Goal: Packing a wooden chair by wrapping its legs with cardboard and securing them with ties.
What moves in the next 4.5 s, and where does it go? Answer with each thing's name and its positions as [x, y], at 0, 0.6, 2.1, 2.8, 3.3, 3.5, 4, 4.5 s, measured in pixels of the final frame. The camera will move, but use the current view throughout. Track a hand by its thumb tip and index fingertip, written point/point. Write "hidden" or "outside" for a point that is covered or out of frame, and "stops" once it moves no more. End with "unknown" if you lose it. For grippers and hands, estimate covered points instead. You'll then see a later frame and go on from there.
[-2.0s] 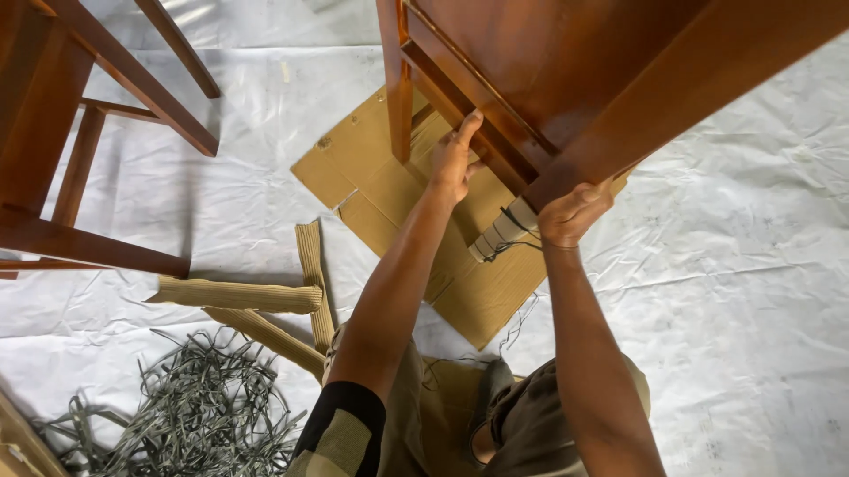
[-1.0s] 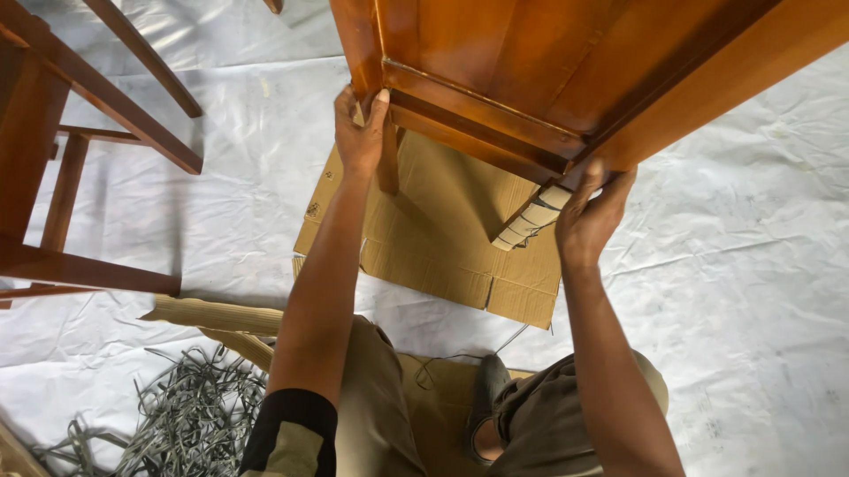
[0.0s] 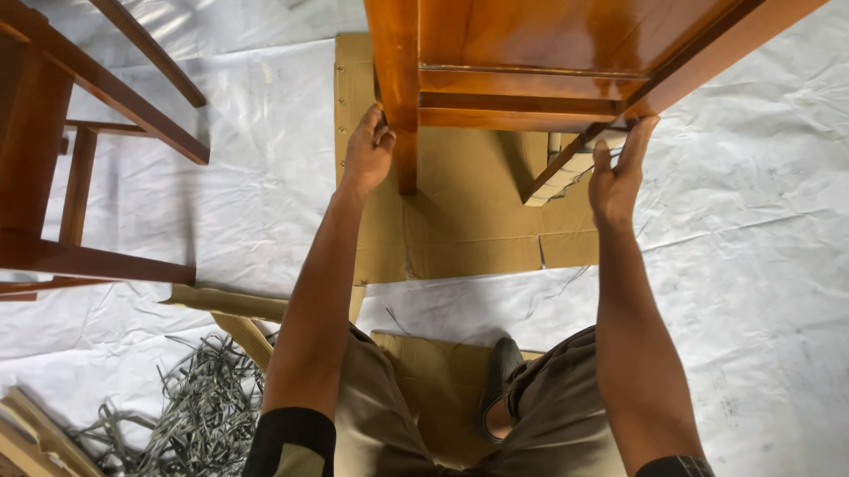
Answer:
wooden chair: [524, 66] [508, 74] [516, 88] [522, 86] [522, 89] [505, 88] [481, 75] [456, 70]
flat cardboard sheet: [471, 172] [464, 179] [475, 195] [469, 199] [467, 200] [459, 200] [450, 187] [440, 194]
left hand: [390, 136]/[386, 106] [412, 172]/[405, 152] [499, 209]/[508, 194] [421, 91]/[431, 95] [427, 97]/[431, 94] [422, 111]/[429, 107] [429, 131]/[404, 137] [398, 219]/[395, 214]
right hand: [603, 145]/[655, 117] [615, 121]/[647, 99] [626, 113]/[630, 102] [580, 155]/[577, 139] [578, 149]/[565, 139] [577, 147]/[562, 146] [561, 137]/[534, 136] [540, 153]/[527, 150]

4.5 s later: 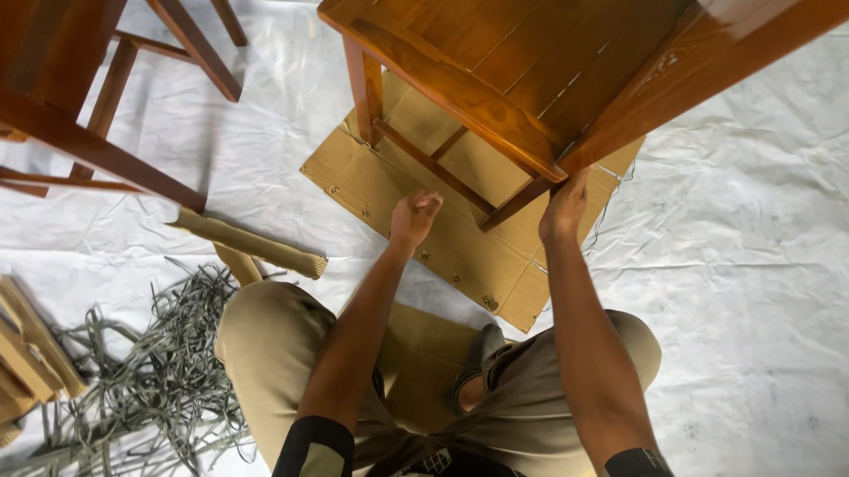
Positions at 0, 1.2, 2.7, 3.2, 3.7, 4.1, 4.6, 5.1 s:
wooden chair: [531, 66] [539, 95] stops
corrugated cardboard strip: [249, 244] [249, 244] [278, 249] [415, 227] [539, 227] [549, 236] [549, 213] [545, 215]
left hand: [441, 198]/[437, 195] [318, 307]/[316, 305] [336, 291]/[333, 278] [427, 266]/[435, 268] [541, 241]/[544, 233] [559, 231]/[563, 221] [544, 223]/[540, 191] [551, 227]/[539, 195]
right hand: [592, 157]/[575, 156] [345, 302]/[352, 296] [395, 323]/[397, 316] [453, 279]/[459, 268] [529, 245]/[550, 224] [555, 240]/[569, 219] [555, 215]/[577, 202] [561, 214]/[580, 193]

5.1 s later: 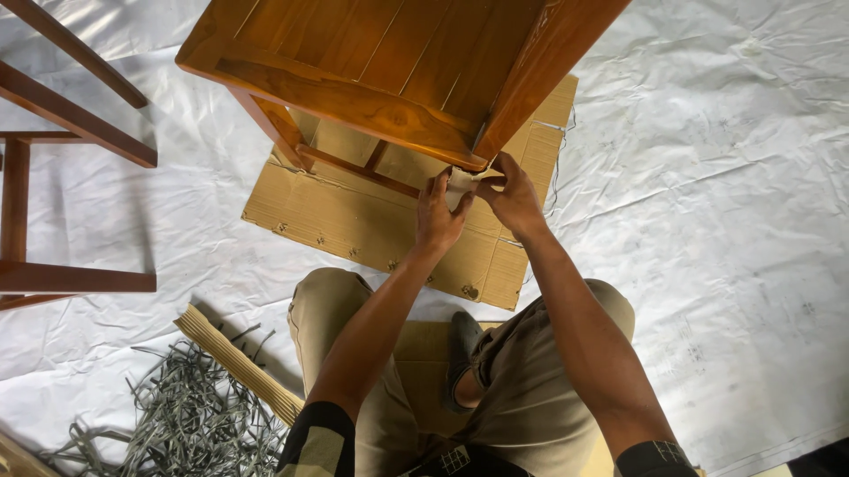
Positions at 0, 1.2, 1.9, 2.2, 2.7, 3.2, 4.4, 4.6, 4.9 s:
corrugated cardboard strip: [466, 187] [470, 187] [467, 194] [465, 196] [461, 206] [438, 225] stops
left hand: [473, 197]/[452, 170] [472, 200]/[462, 168] [469, 202]/[459, 176] [464, 204]/[453, 180] [462, 232]/[437, 194] [416, 271]/[408, 250] [313, 367]/[302, 356] [317, 372]/[307, 364] [313, 391]/[303, 385]
right hand: [468, 185]/[483, 158] [456, 185]/[481, 166] [453, 199]/[481, 186] [445, 201]/[478, 186] [456, 218]/[495, 189] [436, 281]/[447, 267] [325, 379]/[335, 374] [319, 399]/[327, 381] [320, 407]/[328, 387]

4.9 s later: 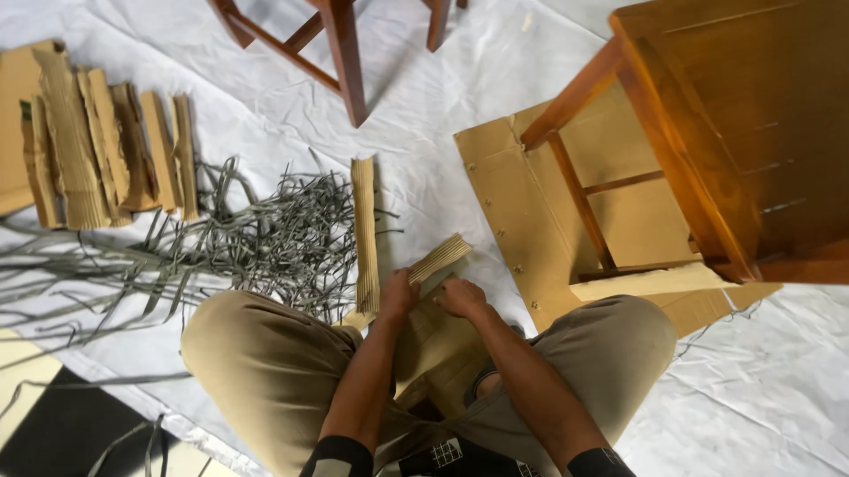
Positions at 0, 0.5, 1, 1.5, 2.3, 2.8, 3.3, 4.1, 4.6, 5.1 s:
corrugated cardboard strip: [650, 281] [650, 281] [650, 281] [650, 281] [650, 281] [650, 281] [650, 281] [641, 274] [659, 268] [666, 272]
dark grey tie strip: hidden hidden [350, 221] [420, 218] [514, 286] [527, 298] [535, 314] [647, 327] [664, 327] [668, 309]
short dark tie strip: hidden hidden hidden hidden [514, 272] [519, 284] [525, 285] [539, 312] stops
left hand: [417, 283]/[411, 272] [360, 241]/[351, 232] [367, 229]/[359, 230] [424, 228]/[421, 216] [516, 296]/[514, 285] [513, 304]/[512, 304] [525, 315]/[523, 318] [614, 288]/[625, 264] [648, 276]/[672, 248] [662, 285]/[675, 257]
right hand: [436, 299]/[444, 293] [432, 303]/[441, 298] [447, 300]/[453, 296] [463, 298]/[466, 298] [526, 280]/[523, 289] [545, 286]/[542, 292] [544, 299]/[546, 300] [658, 316]/[658, 317] [669, 272]/[689, 275] [675, 279]/[704, 268]

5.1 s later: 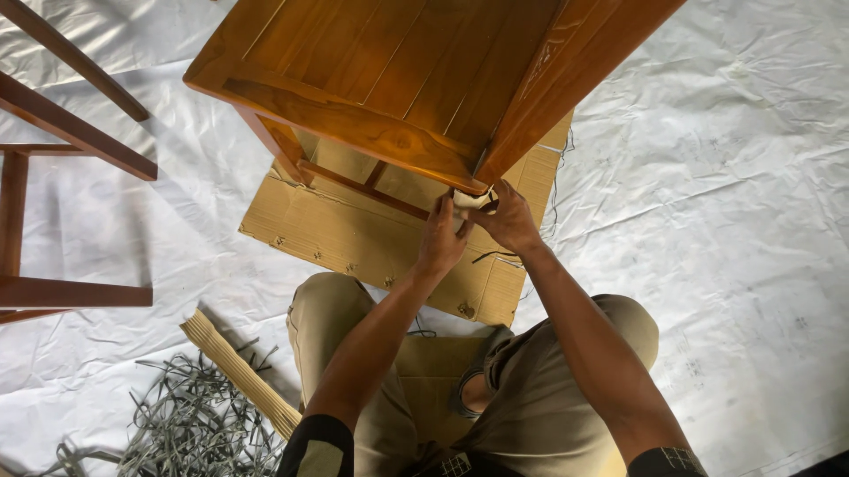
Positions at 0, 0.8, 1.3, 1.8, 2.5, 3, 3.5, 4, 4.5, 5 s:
dark grey tie strip: [488, 238] [484, 208] [472, 225] [458, 218] [459, 213] [460, 209] [459, 208] [464, 212] stops
left hand: [472, 221]/[458, 191] [473, 218]/[465, 181] [461, 221]/[456, 184] [441, 192]/[442, 185] [447, 200]/[451, 193] [446, 203]/[448, 197] [446, 207]/[451, 207] [457, 215]/[457, 216] [457, 219]/[457, 216] [457, 222]/[457, 219]
right hand: [468, 214]/[480, 182] [448, 211]/[476, 188] [451, 214]/[461, 189] [450, 209]/[466, 187] [453, 209]/[475, 190] [458, 213]/[482, 189] [457, 200]/[479, 188] [466, 202]/[475, 199] [469, 211]/[467, 206] [468, 216]/[469, 213]

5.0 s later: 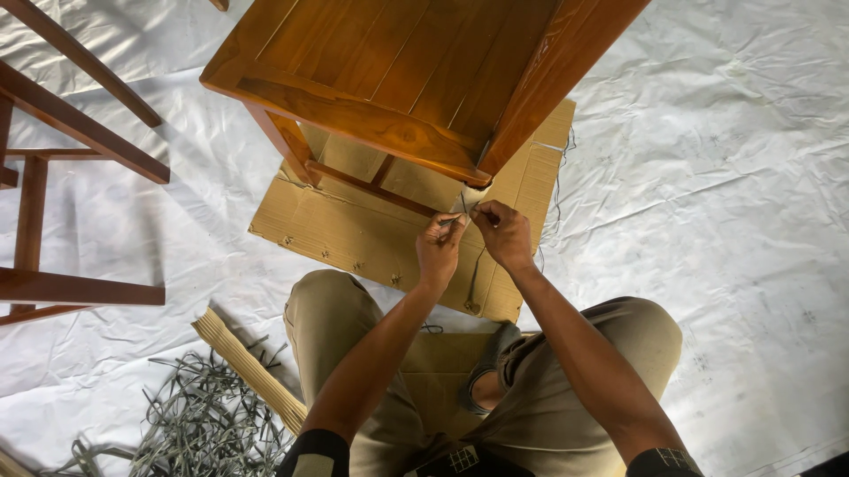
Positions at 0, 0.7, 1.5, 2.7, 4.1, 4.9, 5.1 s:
right hand: [473, 217]/[475, 214] [473, 207]/[475, 211] [472, 213]/[482, 211] [476, 225]/[466, 209] [487, 218]/[488, 201] [500, 228]/[488, 220] [500, 225]/[491, 219]

